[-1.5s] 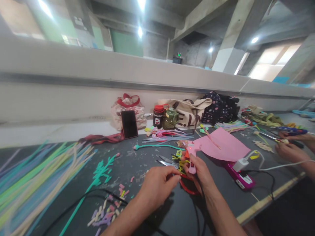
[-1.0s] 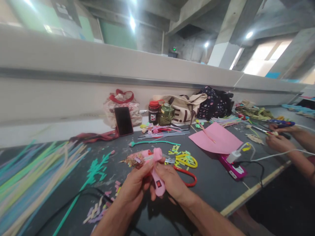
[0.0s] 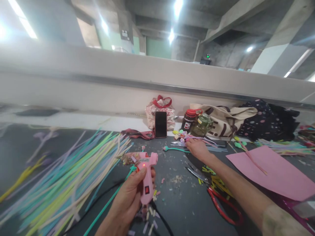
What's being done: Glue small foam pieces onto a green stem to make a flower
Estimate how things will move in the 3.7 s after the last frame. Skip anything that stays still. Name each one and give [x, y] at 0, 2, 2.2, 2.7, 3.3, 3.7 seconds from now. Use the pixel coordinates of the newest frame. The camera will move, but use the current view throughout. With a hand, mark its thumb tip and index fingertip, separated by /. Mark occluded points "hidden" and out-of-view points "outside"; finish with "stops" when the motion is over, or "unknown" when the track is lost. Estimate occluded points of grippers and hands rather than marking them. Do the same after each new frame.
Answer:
pink hot glue gun: [144, 166] [144, 171] [146, 173] [148, 174] [149, 175] [151, 176]
clear glue stick: hidden [215, 193] [180, 165] [165, 170] [168, 171] [168, 172]
left hand: [148, 169]/[151, 171] [152, 174]/[154, 171] [149, 170]/[153, 176] [150, 171]/[154, 180] [154, 174]/[156, 183] [158, 177]/[158, 182]
right hand: [187, 148]/[186, 144] [184, 146]/[183, 152] [180, 165]/[178, 168] [170, 173]/[164, 172] [170, 176]/[167, 174] [168, 175]/[166, 179]

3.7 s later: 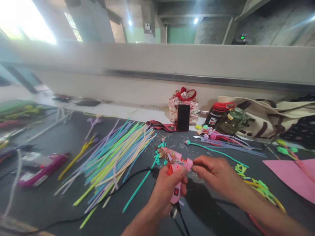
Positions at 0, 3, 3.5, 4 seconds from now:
pink hot glue gun: [177, 166] hidden hidden [228, 170]
clear glue stick: [195, 165] hidden hidden [259, 184]
green stem with pink bud: [145, 178] [145, 178] [145, 178] [153, 167]
left hand: [186, 168]/[184, 172] [191, 226]/[192, 192] [140, 188]/[148, 186] [151, 172]/[152, 172]

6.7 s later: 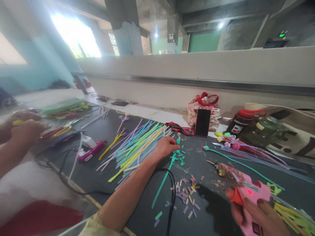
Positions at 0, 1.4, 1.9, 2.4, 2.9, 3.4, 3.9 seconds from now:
pink hot glue gun: hidden hidden [241, 161] [247, 161] [267, 155] [264, 154] [244, 150]
clear glue stick: hidden hidden [311, 219] outside outside outside outside
green stem with pink bud: [168, 172] [205, 168] [225, 153] [226, 159] [246, 154] [242, 155] [224, 166]
left hand: [179, 148]/[177, 149] [198, 129]/[203, 133] [226, 149]/[221, 156] [219, 146]/[219, 153] [202, 153]/[207, 151] [210, 154]/[213, 154] [223, 144]/[219, 148]

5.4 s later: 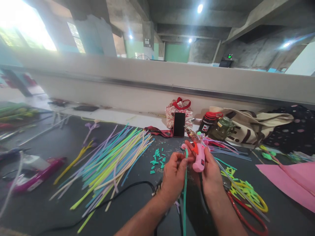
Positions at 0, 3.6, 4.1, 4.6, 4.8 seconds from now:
pink hot glue gun: [198, 149] hidden hidden [213, 170] [198, 165]
clear glue stick: [236, 187] hidden hidden [249, 197] [224, 203]
green stem with pink bud: [186, 187] [170, 175] [170, 174] [162, 178] [155, 181]
left hand: [187, 159]/[186, 161] [181, 155]/[182, 156] [182, 155]/[183, 156] [173, 150]/[175, 153] [168, 151]/[169, 154]

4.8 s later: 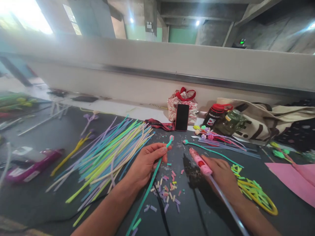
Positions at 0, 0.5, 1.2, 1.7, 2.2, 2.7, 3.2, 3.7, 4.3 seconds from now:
pink hot glue gun: [202, 164] [193, 168] [184, 169] [181, 171] stops
clear glue stick: [229, 206] [211, 213] [199, 213] [199, 222] stops
green stem with pink bud: [152, 181] [140, 185] [131, 192] [132, 191] [119, 205] [136, 187] [155, 179] [154, 178] [155, 163]
left hand: [168, 148]/[169, 151] [156, 147]/[158, 149] [151, 155]/[153, 157] [157, 159]/[159, 160] [157, 164]/[160, 165] [150, 148]/[152, 149] [151, 145]/[152, 144] [128, 144]/[146, 142] [119, 144]/[138, 140]
right hand: [205, 170]/[200, 159] [203, 168]/[193, 162] [199, 175]/[191, 168] [188, 174]/[181, 171] [192, 181]/[183, 178] [179, 177]/[175, 178] [152, 186]/[154, 194] [149, 175]/[153, 171] [153, 164]/[155, 164]

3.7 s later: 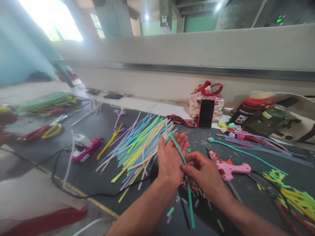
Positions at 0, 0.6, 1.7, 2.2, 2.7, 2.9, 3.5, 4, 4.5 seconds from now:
green stem with pink bud: [187, 170] [187, 156] [188, 173] [189, 184] [186, 182] [183, 180] [190, 174] [189, 188] [224, 181]
left hand: [162, 136]/[177, 135] [153, 136]/[168, 133] [181, 140]/[178, 146] [191, 149]/[191, 148] [199, 151]/[193, 154] [197, 149]/[195, 153] [207, 155]/[208, 152] [227, 171]/[224, 175] [229, 186]/[230, 188]
right hand: [182, 168]/[185, 164] [185, 158]/[187, 158] [195, 170]/[192, 177] [229, 171]/[241, 186] [217, 170]/[215, 174] [213, 170]/[213, 175] [228, 155]/[228, 160] [253, 171]/[252, 175] [247, 183]/[246, 183]

